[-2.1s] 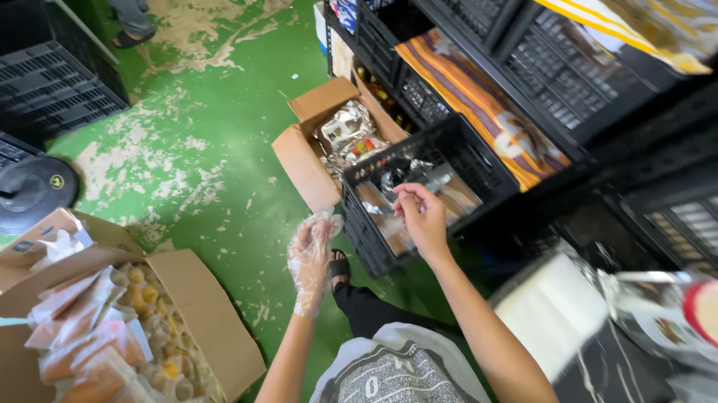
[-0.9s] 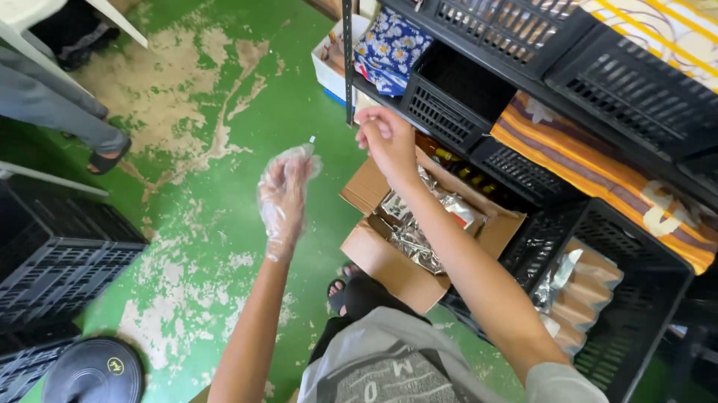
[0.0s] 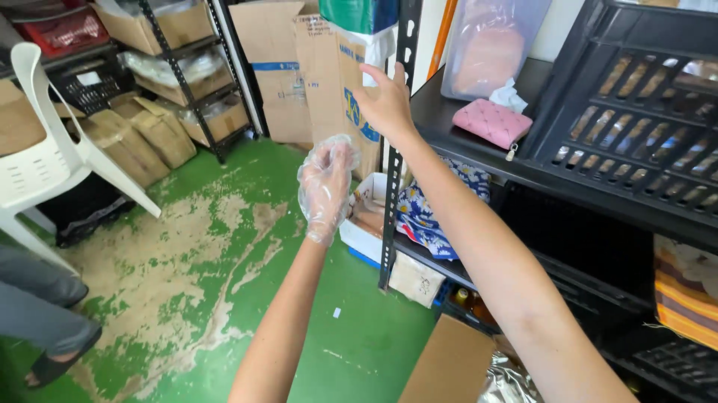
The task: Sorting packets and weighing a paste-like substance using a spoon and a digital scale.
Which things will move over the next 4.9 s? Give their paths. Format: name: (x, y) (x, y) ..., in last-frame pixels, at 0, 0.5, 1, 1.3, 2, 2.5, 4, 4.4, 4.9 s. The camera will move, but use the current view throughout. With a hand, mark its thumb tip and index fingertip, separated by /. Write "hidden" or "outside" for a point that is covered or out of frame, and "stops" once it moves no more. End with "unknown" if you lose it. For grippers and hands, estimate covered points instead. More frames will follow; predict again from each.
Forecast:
white paper tissue: (379, 49) (377, 72) (359, 72) (373, 136) outside hidden hidden hidden hidden
left hand: (341, 146)/(348, 150) (362, 114)/(359, 111) (361, 70)/(372, 82) (365, 154)/(368, 155) outside/(616, 383) unknown
right hand: (358, 87)/(359, 66) (375, 123)/(370, 98) (398, 122)/(394, 108) (369, 57)/(374, 65) outside unknown

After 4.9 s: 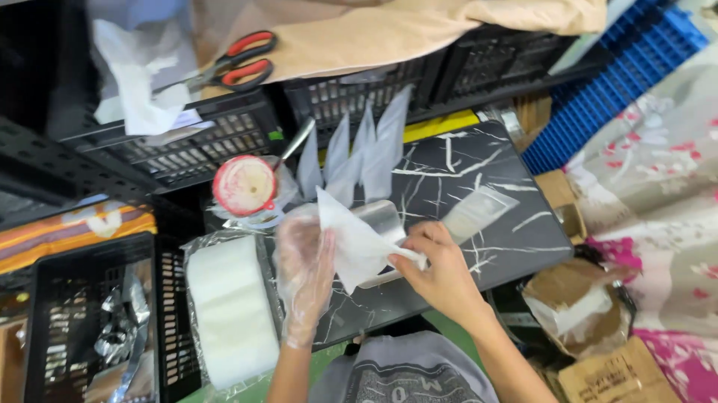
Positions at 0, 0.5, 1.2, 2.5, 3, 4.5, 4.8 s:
white paper tissue: (355, 242) (465, 281) (479, 192) (479, 205) (477, 206) (468, 197) (472, 196)
clear pouch with cream-colored contents: (476, 214) (476, 214) (458, 220) (470, 220) (464, 224) (448, 219) (451, 215)
left hand: (338, 224)/(313, 208) (456, 267)/(462, 262) (457, 208)/(448, 199) (455, 193)/(456, 195) (469, 192)/(465, 191) (465, 210)/(461, 199) (455, 198)/(455, 201)
right hand: (394, 262)/(406, 256) (469, 260)/(453, 259) (496, 198)/(494, 208) (484, 219)/(484, 217) (474, 209)/(474, 203) (460, 211)/(467, 210) (464, 210)/(469, 208)

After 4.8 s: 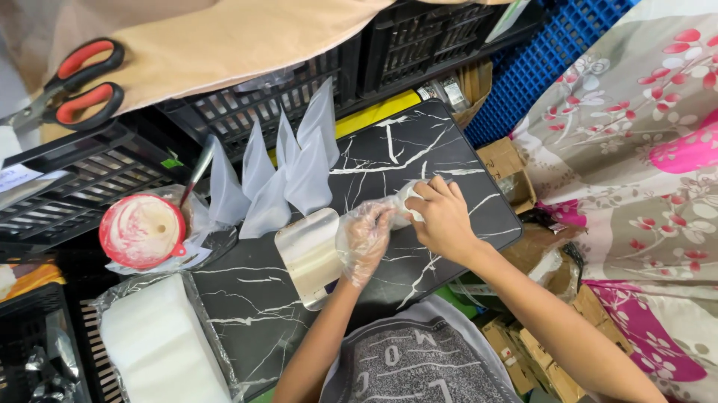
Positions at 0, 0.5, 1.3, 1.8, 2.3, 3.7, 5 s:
white paper tissue: (413, 199) (439, 215) (427, 221) (422, 207) (442, 223) (465, 221) (469, 227)
clear pouch with cream-colored contents: (399, 209) (422, 209) (413, 221) (407, 213) (410, 208) (414, 212) (419, 215)
left hand: (393, 207)/(394, 211) (414, 182)/(411, 184) (429, 178)/(431, 171) (402, 199)/(402, 201) (405, 172)/(406, 172) (404, 180)/(403, 179) (405, 187)/(403, 188)
right hand: (407, 215)/(412, 213) (431, 227)/(437, 224) (419, 236)/(419, 232) (415, 209)/(418, 208) (432, 229)/(437, 227) (450, 228)/(461, 228) (450, 209)/(454, 213)

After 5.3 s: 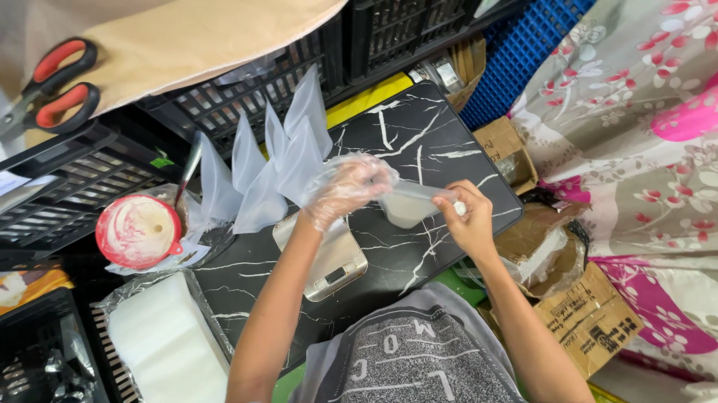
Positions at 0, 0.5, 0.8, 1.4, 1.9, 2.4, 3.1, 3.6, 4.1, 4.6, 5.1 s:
white paper tissue: (459, 208) (428, 198) (341, 238) outside outside outside (112, 362) (124, 366) outside outside outside
clear pouch with cream-colored contents: (409, 204) (387, 208) (288, 294) outside outside outside (76, 378) (89, 358) (77, 394) stops
empty silver foil bag: (62, 372) (62, 372) (62, 372) (62, 372) (62, 372) (62, 372) (102, 367) outside outside outside outside
left hand: (391, 186)/(387, 180) (372, 198)/(370, 205) (307, 237)/(307, 235) outside outside outside (119, 396)/(122, 397) outside outside outside outside
right hand: (432, 196)/(440, 201) (400, 191)/(404, 193) (310, 243)/(313, 245) outside outside outside (85, 353)/(93, 349) (107, 349)/(115, 344) outside outside outside

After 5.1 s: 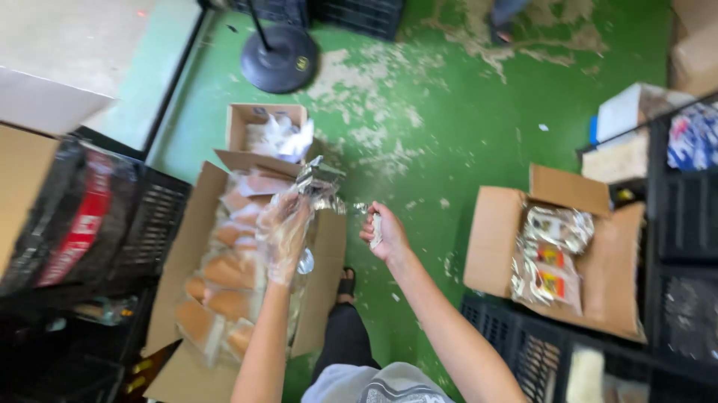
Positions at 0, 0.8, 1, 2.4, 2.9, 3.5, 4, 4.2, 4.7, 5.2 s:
white paper tissue: (376, 229) (348, 166) (349, 167) outside outside outside outside outside stops
empty silver foil bag: (320, 186) hidden hidden (349, 350) hidden hidden hidden hidden hidden hidden
left hand: (306, 189)/(304, 187) (232, 56)/(231, 56) (230, 53)/(234, 52) outside outside outside outside outside outside outside
right hand: (374, 202)/(369, 211) (347, 146)/(343, 152) (354, 157)/(356, 150) outside outside outside outside outside outside outside

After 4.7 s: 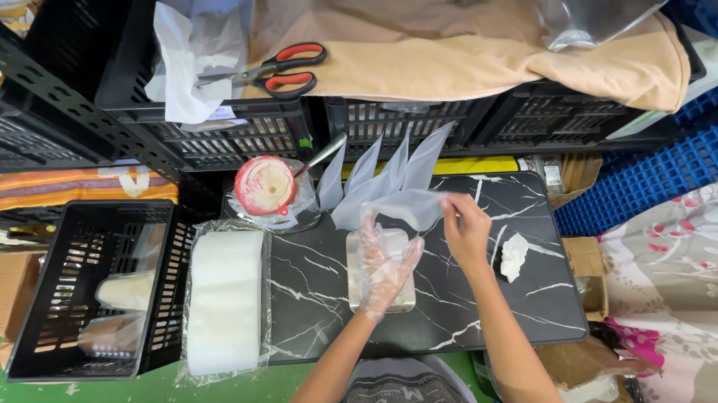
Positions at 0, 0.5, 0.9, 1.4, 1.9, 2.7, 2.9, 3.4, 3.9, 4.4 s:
empty translucent pouch: (408, 208) (343, 271) (311, 297) (284, 300) (255, 301) (259, 258) (258, 252) (258, 277) hidden hidden
red plastic funnel: (265, 185) (265, 185) (265, 185) (265, 185) (264, 182) (266, 163) (262, 177) (250, 232) hidden hidden
left hand: (421, 245)/(370, 206) (385, 300)/(303, 246) (341, 316)/(282, 269) (319, 304)/(284, 274) (285, 299)/(224, 283) (288, 273)/(237, 243) (286, 266)/(237, 235) (271, 263)/(242, 235) unknown
right hand: (442, 201)/(437, 201) (393, 291)/(372, 288) (354, 311)/(332, 310) (293, 319)/(295, 319) (281, 193)/(293, 207) (302, 170)/(298, 188) (304, 180)/(301, 200) (289, 217)/(297, 237) (329, 132)/(327, 127) (355, 123)/(353, 125)

